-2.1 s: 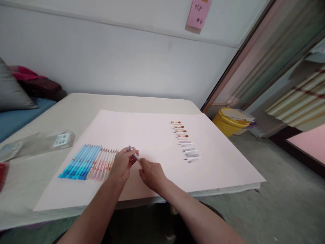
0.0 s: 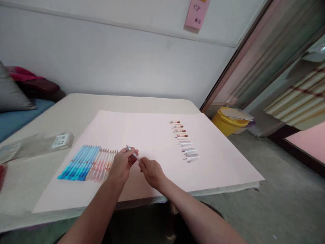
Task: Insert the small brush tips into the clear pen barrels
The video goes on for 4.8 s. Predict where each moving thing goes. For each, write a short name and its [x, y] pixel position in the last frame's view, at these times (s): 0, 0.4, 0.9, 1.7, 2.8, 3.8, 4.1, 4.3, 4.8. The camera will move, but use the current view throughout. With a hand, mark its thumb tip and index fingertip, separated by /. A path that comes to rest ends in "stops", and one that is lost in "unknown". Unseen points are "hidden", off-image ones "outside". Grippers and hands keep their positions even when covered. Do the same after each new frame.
right hand: [141, 162]/[141, 165] [141, 163]/[143, 165] [142, 164]/[139, 164] [138, 163]/[138, 169] stops

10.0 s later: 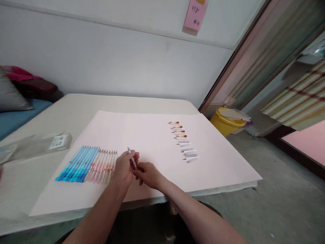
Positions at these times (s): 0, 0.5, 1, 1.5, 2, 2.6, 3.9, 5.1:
left hand: [136, 152]/[134, 152] [136, 151]/[135, 151] [136, 151]/[135, 151] [136, 151]/[134, 151] [136, 151]/[134, 152] [136, 151]/[134, 152] [136, 151]/[134, 152] [130, 148]/[129, 149]

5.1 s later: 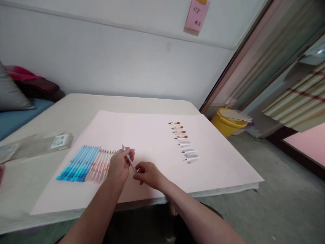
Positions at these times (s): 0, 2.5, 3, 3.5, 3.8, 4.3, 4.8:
pale lavender assembled pen: [129, 160] hidden hidden [118, 167] stops
left hand: [130, 148]/[129, 148] [144, 158]/[145, 157] [144, 161]/[148, 160] [144, 158]/[146, 158] [147, 158]/[148, 160] [145, 159]/[146, 160] [143, 158]/[144, 160]

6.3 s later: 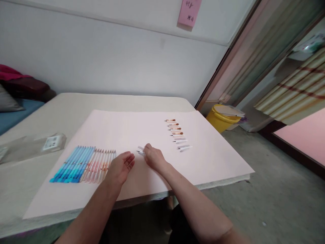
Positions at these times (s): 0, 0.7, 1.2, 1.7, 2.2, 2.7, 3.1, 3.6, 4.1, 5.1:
pale lavender pen grip section: [134, 153] [128, 154] [121, 151] [119, 151] [120, 149] [129, 152] [128, 151] [127, 151] [127, 149] [118, 147]
thin pen refill with dark tip: [142, 153] [143, 156] [135, 155] [136, 156] [133, 156] [137, 157] [136, 156] [136, 156] [135, 155] [129, 151]
left hand: [131, 154]/[129, 153] [127, 150]/[127, 149] [119, 148]/[119, 148] [118, 148]/[117, 148] [122, 146]/[121, 146] [135, 150]/[134, 151] [134, 151]/[133, 151] [134, 150]/[134, 151] [134, 150]/[134, 151] [126, 147]/[124, 147]
right hand: [149, 155]/[146, 153] [151, 155]/[150, 156] [144, 159]/[143, 160] [145, 159]/[144, 160] [144, 160]/[142, 161] [141, 159]/[136, 158] [141, 159]/[140, 162] [141, 158]/[140, 162] [142, 158]/[140, 161] [148, 153]/[147, 152]

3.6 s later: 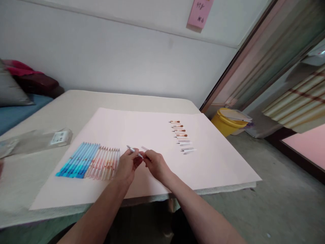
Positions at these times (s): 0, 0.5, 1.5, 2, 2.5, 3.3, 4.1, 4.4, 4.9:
pale lavender pen grip section: [133, 150] [132, 148] [123, 146] [117, 144] [122, 145] [123, 145] [120, 144] [113, 143] [128, 145]
thin pen refill with dark tip: [140, 155] [140, 155] [134, 150] [128, 148] [132, 150] [133, 149] [130, 147] [127, 145] [136, 150]
translucent pale pen barrel: [146, 149] [146, 149] [146, 152] [142, 153] [141, 154] [143, 153] [143, 152] [150, 152] [144, 155]
left hand: [139, 149]/[139, 150] [139, 149]/[139, 151] [131, 146]/[130, 145] [125, 143]/[123, 144] [131, 145]/[129, 145] [131, 145]/[130, 144] [128, 143]/[127, 143] [121, 142]/[120, 141] [135, 146]/[134, 146]
right hand: [145, 158]/[145, 162] [146, 158]/[144, 161] [152, 153]/[151, 152] [148, 156]/[149, 157] [144, 157]/[145, 158] [149, 156]/[150, 157] [150, 155]/[150, 157] [156, 154]/[155, 156] [144, 154]/[143, 156]

